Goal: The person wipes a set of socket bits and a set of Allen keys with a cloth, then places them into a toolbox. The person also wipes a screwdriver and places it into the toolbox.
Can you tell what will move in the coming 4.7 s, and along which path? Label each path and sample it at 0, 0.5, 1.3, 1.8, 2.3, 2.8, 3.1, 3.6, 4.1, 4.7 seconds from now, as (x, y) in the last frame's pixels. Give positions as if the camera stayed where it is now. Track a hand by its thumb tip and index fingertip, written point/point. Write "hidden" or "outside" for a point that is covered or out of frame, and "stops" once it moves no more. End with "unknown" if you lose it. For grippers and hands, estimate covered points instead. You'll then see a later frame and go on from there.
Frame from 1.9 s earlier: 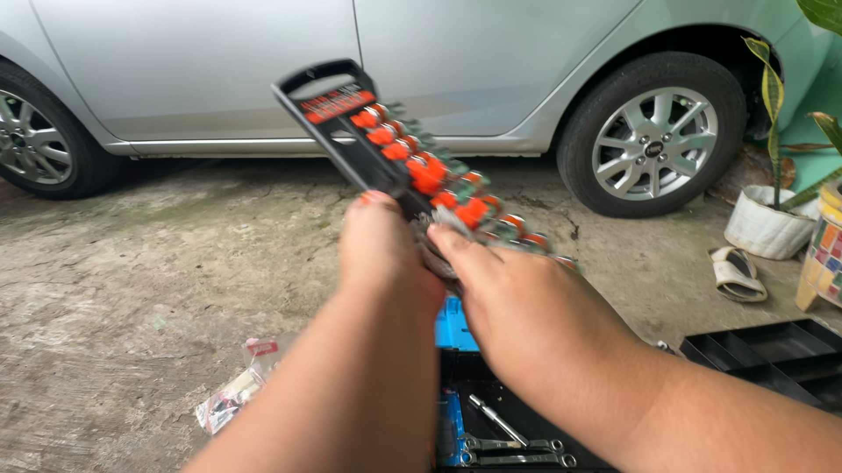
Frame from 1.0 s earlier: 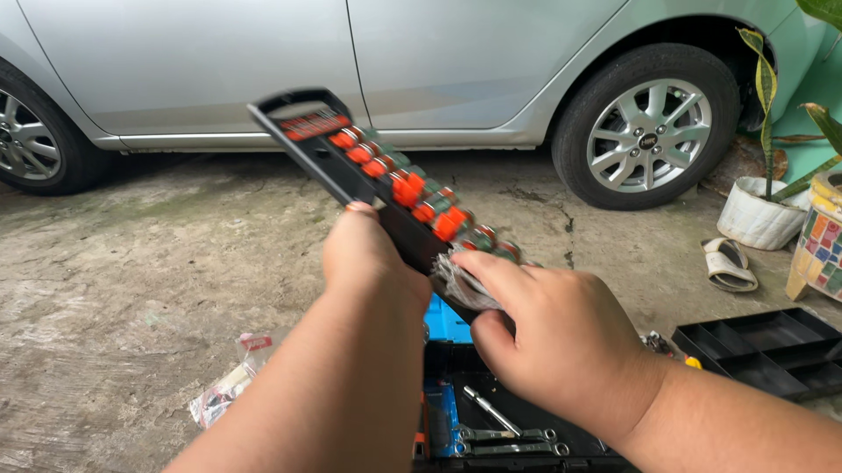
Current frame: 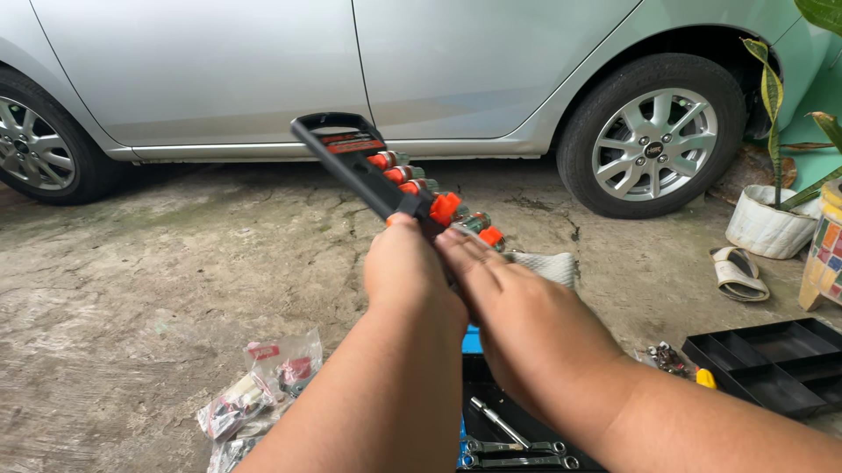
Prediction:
black and orange socket set rail: (414, 206) (503, 258) (449, 248) (506, 287) (549, 312) (558, 316) (579, 330) (575, 320) (518, 306) (509, 284)
grey-white cloth: (542, 268) (559, 220) (575, 209) (543, 191) (554, 173) (566, 163) (587, 158) (581, 157) (532, 214) (504, 184)
left hand: (400, 213)/(422, 216) (411, 230)/(408, 216) (411, 209)/(430, 221) (505, 241)/(500, 241) (557, 295)/(541, 295) (566, 285)/(546, 297) (585, 308)/(563, 302) (581, 295)/(560, 296) (523, 248)/(517, 266) (501, 213)/(499, 238)
right hand: (495, 298)/(447, 225) (555, 258)/(546, 239) (588, 171)/(572, 168) (561, 190)/(556, 168) (559, 207)/(550, 163) (570, 189)/(568, 151) (586, 179)/(579, 139) (582, 188)/(578, 153) (543, 236)/(538, 205) (526, 233)/(511, 188)

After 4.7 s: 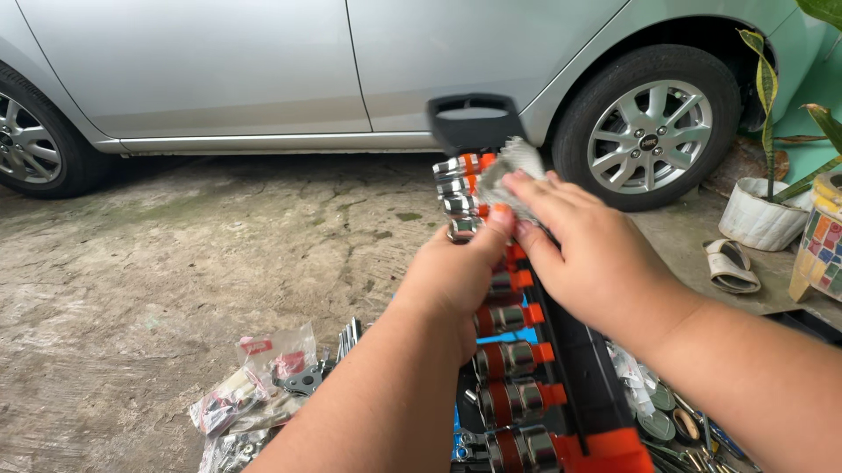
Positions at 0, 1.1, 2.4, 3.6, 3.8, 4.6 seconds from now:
black and orange socket set rail: (513, 279) (486, 259) (423, 238) (416, 231) (416, 233) (400, 221)
grey-white cloth: (510, 176) (523, 235) (473, 235) (476, 261) (476, 256) (470, 239)
left hand: (507, 205)/(503, 231) (481, 186)/(486, 205) (393, 165)/(398, 193) (374, 165)/(379, 193) (372, 167)/(383, 196) (358, 158)/(365, 191)
right hand: (532, 226)/(517, 180) (527, 243)/(504, 218) (506, 254)/(455, 215) (523, 269)/(474, 247) (522, 271)/(473, 243) (508, 282)/(459, 240)

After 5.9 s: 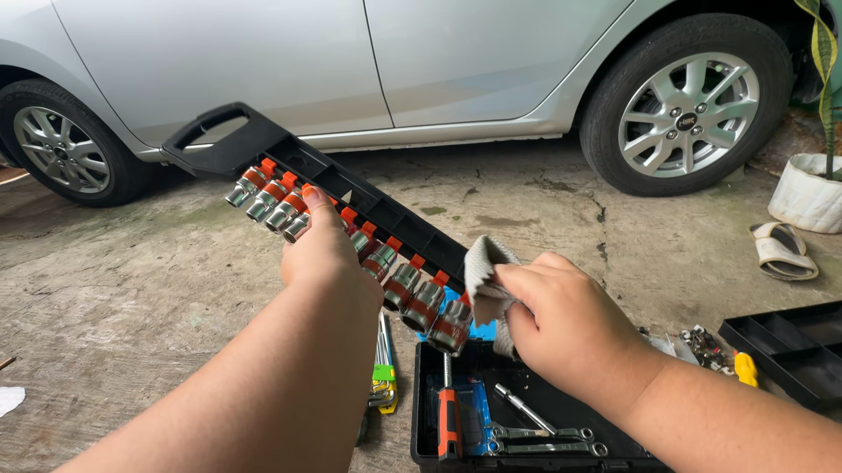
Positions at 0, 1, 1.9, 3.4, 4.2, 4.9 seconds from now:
black and orange socket set rail: (355, 223) (350, 234) (341, 205) (437, 199) (478, 335) (509, 345)
grey-white cloth: (487, 282) (485, 255) (430, 279) (608, 260) (554, 184) (585, 222)
left hand: (311, 186)/(330, 218) (305, 193)/(326, 224) (299, 182)/(329, 209) (366, 116)/(336, 70) (447, 252)/(439, 286) (484, 263)/(471, 288)
right hand: (517, 304)/(496, 283) (484, 251)/(460, 242) (451, 308)/(438, 248) (586, 155)/(565, 177) (602, 140)/(570, 161) (643, 198)/(629, 200)

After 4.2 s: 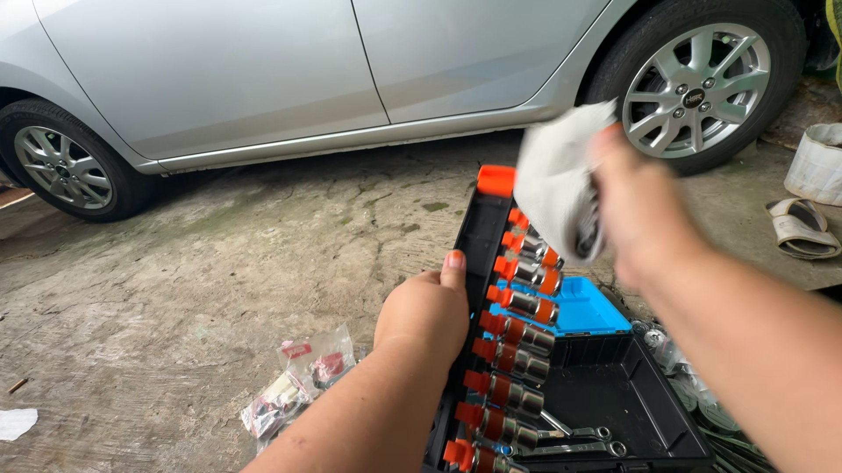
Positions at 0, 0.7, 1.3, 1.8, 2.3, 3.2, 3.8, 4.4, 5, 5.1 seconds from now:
black and orange socket set rail: (489, 335) (521, 345) (526, 321) (526, 329) (507, 320) (497, 322) (485, 314) (494, 310) (477, 291) (472, 288)
grey-white cloth: (562, 177) (595, 214) (600, 167) (586, 179) (561, 209) (543, 250) (527, 249) (546, 233) (554, 259) (554, 250)
left hand: (454, 253)/(448, 286) (492, 263)/(480, 287) (500, 236)/(490, 258) (504, 240)/(499, 265) (482, 223)/(488, 248) (455, 228)/(454, 253) (435, 218)/(440, 245) (441, 217)/(448, 239) (422, 206)/(441, 226) (410, 207)/(430, 223)
right hand: (610, 129)/(577, 153) (656, 187)/(641, 190) (608, 162)/(568, 169) (567, 165)/(559, 175) (538, 176)/(521, 199) (528, 194)/(510, 242) (488, 229)/(488, 259) (519, 208)/(513, 257) (531, 192)/(518, 235) (587, 182)/(544, 230)

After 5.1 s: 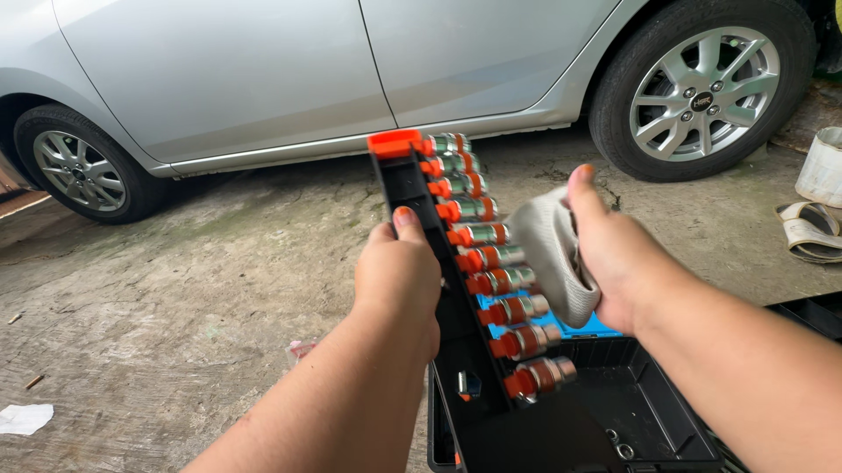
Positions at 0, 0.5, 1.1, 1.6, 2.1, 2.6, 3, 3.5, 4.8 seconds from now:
black and orange socket set rail: (468, 296) (458, 291) (446, 289) (436, 284) (432, 280) (448, 282) (477, 300) (516, 325) (493, 319)
grey-white cloth: (553, 256) (513, 277) (499, 241) (500, 251) (501, 274) (524, 253) (541, 276) (584, 243) (549, 263)
left hand: (404, 213)/(426, 229) (387, 196)/(412, 213) (368, 195)/(394, 217) (354, 197)/(384, 214) (349, 199)/(371, 215) (358, 199)/(384, 211) (414, 202)/(439, 213) (498, 215)/(512, 235) (465, 215)/(476, 232)
right hand: (586, 186)/(543, 235) (506, 226)/(493, 267) (465, 233)/(458, 264) (489, 240)/(472, 277) (481, 233)/(457, 277) (535, 174)/(491, 236) (533, 202)/(502, 242) (571, 147)/(548, 192) (544, 166)/(515, 218)

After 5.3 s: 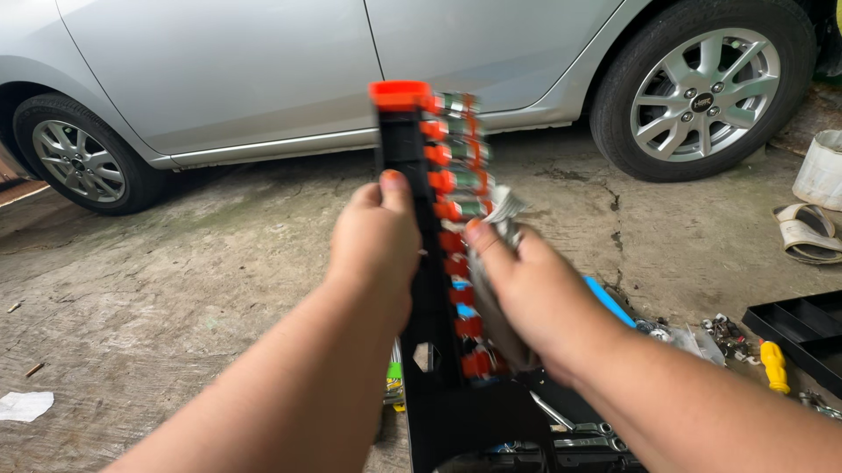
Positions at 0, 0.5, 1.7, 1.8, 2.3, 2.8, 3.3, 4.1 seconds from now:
black and orange socket set rail: (441, 276) (488, 296) (459, 293) (486, 308) (403, 335) (511, 296) (504, 253) (413, 377)
grey-white cloth: (493, 282) (544, 257) (511, 286) (541, 269) outside hidden hidden hidden
left hand: (395, 174)/(407, 186) (466, 195)/(480, 209) (426, 193)/(434, 208) (461, 215)/(462, 226) (374, 255)/(373, 273) (414, 284)/(436, 293) (456, 242)/(475, 317) (389, 346)/(401, 370)
right hand: (479, 226)/(472, 259) (535, 175)/(516, 215) (495, 213)/(485, 267) (533, 186)/(523, 240) outside/(537, 465) (505, 339)/(512, 266) (532, 237)/(515, 243) (476, 382)/(470, 392)

